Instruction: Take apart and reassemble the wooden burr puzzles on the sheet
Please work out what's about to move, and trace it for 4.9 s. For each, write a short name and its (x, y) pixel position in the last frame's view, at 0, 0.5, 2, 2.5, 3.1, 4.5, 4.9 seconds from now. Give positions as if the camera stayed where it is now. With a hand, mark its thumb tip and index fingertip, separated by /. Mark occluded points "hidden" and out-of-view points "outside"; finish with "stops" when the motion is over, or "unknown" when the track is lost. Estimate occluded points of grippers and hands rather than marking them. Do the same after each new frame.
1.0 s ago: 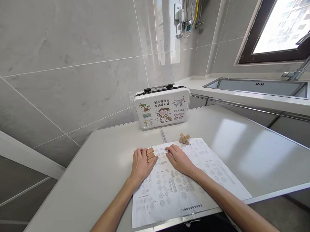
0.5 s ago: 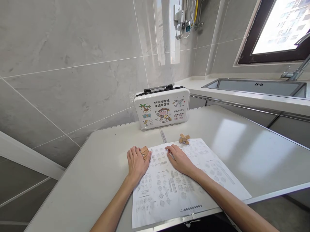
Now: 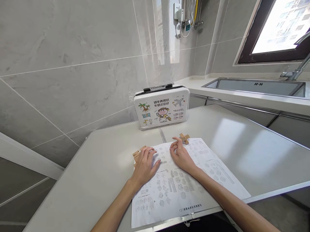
pale chunky wooden burr puzzle: (184, 139) (182, 139) (162, 154) (158, 154) (158, 155) stops
left hand: (159, 160)/(158, 153) (163, 166)/(165, 166) (155, 156)/(158, 151) (160, 159)/(156, 149) (162, 163)/(155, 148) (164, 164)/(156, 150) (164, 164)/(157, 151)
right hand: (172, 149)/(172, 139) (175, 144)/(182, 136) (169, 152)/(169, 155) (164, 156)/(162, 152) (163, 156)/(166, 162) (163, 158)/(163, 155) (163, 158)/(163, 155)

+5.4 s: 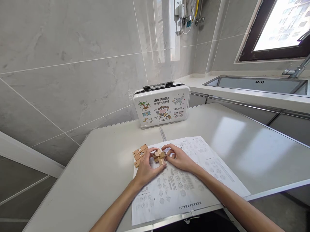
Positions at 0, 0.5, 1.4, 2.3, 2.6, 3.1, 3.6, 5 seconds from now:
left hand: (165, 164)/(159, 150) (164, 163)/(157, 149) (163, 164)/(159, 150) (162, 161)/(158, 147) (162, 161)/(158, 147) (160, 158)/(155, 144) (163, 162)/(157, 146) (161, 161)/(154, 148)
right hand: (166, 157)/(162, 151) (163, 158)/(162, 154) (166, 157)/(162, 155) (166, 155)/(165, 153) (166, 155)/(165, 153) (166, 156)/(166, 155) (165, 156)/(163, 153) (168, 151)/(171, 153)

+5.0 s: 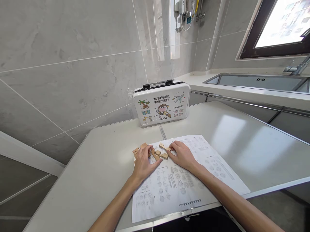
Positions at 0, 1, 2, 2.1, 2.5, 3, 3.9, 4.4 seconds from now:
pale chunky wooden burr puzzle: (160, 153) (161, 157) (155, 169) (154, 168) (153, 169) (149, 167) (145, 167) (145, 167)
left hand: (160, 159)/(154, 147) (167, 173)/(161, 151) (159, 177)/(161, 156) (160, 175)/(160, 155) (137, 144)/(143, 146) (134, 144)/(142, 142) (138, 145)/(141, 145) (138, 145)/(141, 145)
right hand: (168, 150)/(171, 152) (162, 163)/(162, 153) (164, 168)/(160, 156) (163, 171)/(159, 158) (161, 179)/(156, 161) (154, 175)/(153, 165) (192, 169)/(189, 166) (195, 171)/(192, 170)

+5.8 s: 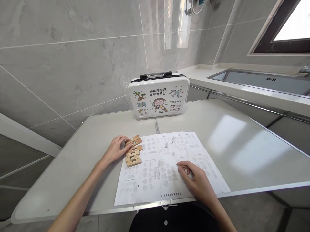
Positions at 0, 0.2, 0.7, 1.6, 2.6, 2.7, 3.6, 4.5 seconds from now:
brown flat-slat wooden burr puzzle: (135, 143) (135, 143) (135, 143) (138, 142) (167, 151) (169, 153) (173, 159) (172, 159)
left hand: (131, 145)/(131, 141) (134, 148)/(133, 141) (136, 148)/(134, 143) (137, 147)/(133, 145) (164, 158)/(160, 151) (167, 161)/(163, 154) (170, 153)/(168, 150) (165, 147)/(165, 151)
right hand: (180, 167)/(177, 167) (180, 167)/(178, 167) (180, 168)/(178, 168) (180, 167)/(178, 167) (181, 167)/(178, 167) (181, 167)/(179, 167) (179, 170)/(176, 162) (176, 173)/(177, 170)

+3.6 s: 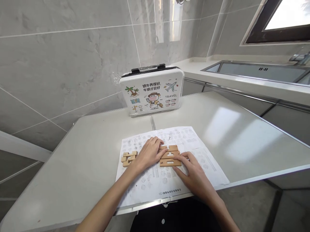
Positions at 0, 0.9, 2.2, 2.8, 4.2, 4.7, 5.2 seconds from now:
brown flat-slat wooden burr puzzle: (170, 156) (169, 156) (179, 152) (179, 153) (177, 154) (174, 155) (174, 155)
left hand: (167, 149)/(165, 146) (161, 144)/(162, 148) (170, 157)/(170, 159) (170, 157)/(169, 160) (169, 156)/(168, 159) (172, 160)/(172, 160) (176, 164)/(176, 158)
right hand: (177, 166)/(173, 159) (174, 170)/(175, 166) (189, 158)/(184, 150) (186, 161)/(183, 147) (184, 164)/(182, 147) (180, 166)/(177, 150) (183, 165)/(177, 149)

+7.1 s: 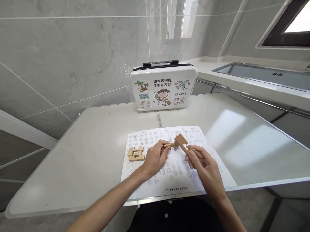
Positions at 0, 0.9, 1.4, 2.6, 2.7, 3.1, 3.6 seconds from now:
brown flat-slat wooden burr puzzle: (179, 143) (178, 145) (178, 146) (184, 138) (192, 131) (202, 123) (198, 125)
left hand: (170, 147)/(171, 147) (173, 151)/(172, 151) (173, 151)/(173, 151) (168, 148)/(167, 144) (170, 148)/(168, 145) (173, 151)/(171, 148) (174, 151)/(172, 149)
right hand: (190, 152)/(187, 149) (183, 149)/(190, 154) (181, 152)/(188, 161) (190, 140)/(196, 149) (195, 133)/(201, 142) (202, 127)/(208, 132) (198, 129)/(203, 134)

